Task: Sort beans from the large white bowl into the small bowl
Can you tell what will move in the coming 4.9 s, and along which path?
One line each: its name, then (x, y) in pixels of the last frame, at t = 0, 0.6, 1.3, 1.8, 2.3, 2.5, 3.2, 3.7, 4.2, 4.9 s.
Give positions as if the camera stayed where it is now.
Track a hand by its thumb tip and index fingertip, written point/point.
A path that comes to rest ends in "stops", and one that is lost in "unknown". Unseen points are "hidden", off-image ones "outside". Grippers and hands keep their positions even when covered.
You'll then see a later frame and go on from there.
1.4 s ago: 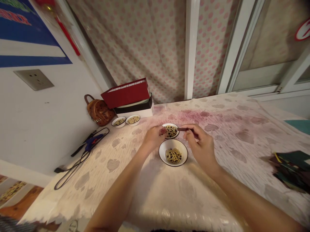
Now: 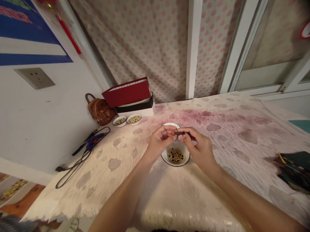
left hand: (179, 137)/(176, 131) (179, 137)/(176, 131) (178, 137)/(175, 131) (178, 137)/(174, 131) (177, 135)/(173, 131) (175, 140)/(175, 134) (170, 135)/(168, 133) (171, 133)/(172, 129) (177, 135)/(175, 128) (178, 137)/(176, 130)

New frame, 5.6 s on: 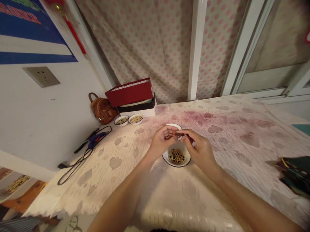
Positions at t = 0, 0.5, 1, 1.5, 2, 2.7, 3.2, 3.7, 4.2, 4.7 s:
thin dark red tweezer-like tool: (183, 135) (183, 135) (187, 132) (189, 131) (189, 131) (185, 134) (183, 134) (183, 133) (185, 131) (189, 129)
left hand: (178, 137)/(177, 132) (179, 138)/(177, 132) (176, 142)/(177, 135) (174, 134)/(175, 132) (173, 133)/(175, 131) (178, 137)/(176, 130) (180, 137)/(177, 131) (179, 136)/(176, 130) (180, 139)/(177, 132) (172, 136)/(172, 135)
right hand: (185, 137)/(178, 133) (185, 137)/(177, 134) (190, 134)/(182, 132) (191, 133)/(184, 130) (191, 132)/(184, 130) (187, 135)/(180, 133) (185, 136)/(178, 133) (185, 136)/(179, 133) (188, 134)/(182, 130) (192, 132)/(185, 128)

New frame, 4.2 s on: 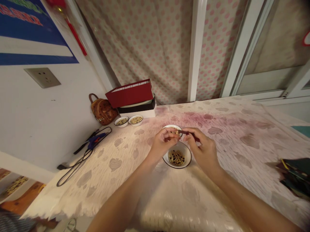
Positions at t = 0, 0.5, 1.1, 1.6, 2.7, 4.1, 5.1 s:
left hand: (180, 140)/(177, 133) (172, 137)/(173, 136) (172, 134)/(173, 134) (172, 135)/(174, 132) (179, 138)/(177, 131) (165, 132)/(169, 132) (174, 132)/(175, 129)

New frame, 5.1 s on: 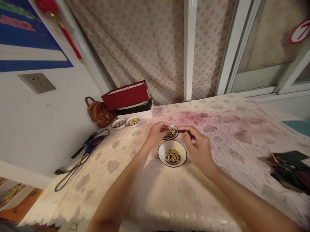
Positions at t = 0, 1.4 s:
left hand: (170, 131)/(171, 128) (175, 137)/(174, 131)

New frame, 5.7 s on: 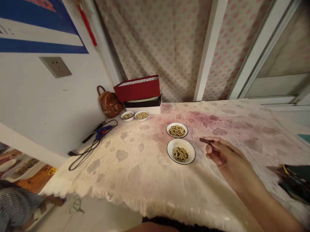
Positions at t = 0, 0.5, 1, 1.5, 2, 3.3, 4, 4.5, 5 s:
thin dark red tweezer-like tool: (208, 142) (210, 145) (206, 128) (183, 125) (179, 124) (192, 130) (190, 134) (189, 136) (186, 139)
right hand: (212, 143)/(210, 146) (214, 145)/(210, 146) (209, 129)/(206, 131) (183, 126)/(180, 126) (181, 124)/(178, 125) (193, 130)/(191, 132) (190, 132)/(191, 137) (191, 136)/(191, 140) (188, 140)/(182, 138)

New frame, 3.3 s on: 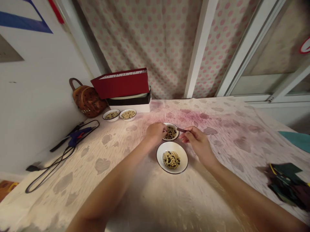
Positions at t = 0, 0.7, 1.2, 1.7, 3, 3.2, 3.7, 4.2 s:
thin dark red tweezer-like tool: (184, 131) (183, 136) (181, 140) (178, 143) (185, 139) (186, 139) (187, 138) (184, 140)
left hand: (166, 132)/(167, 133) (167, 135)/(165, 144) (172, 142)/(171, 142) (175, 145)/(171, 147) (175, 151)/(174, 149) (168, 140)/(169, 139) (169, 133)/(171, 134) (177, 146)/(176, 145)
right hand: (185, 131)/(184, 132) (183, 135)/(183, 139) (184, 140)/(184, 144) (181, 145)/(174, 142) (188, 141)/(182, 139) (188, 140)/(183, 138) (190, 139)/(184, 136) (187, 140)/(181, 139)

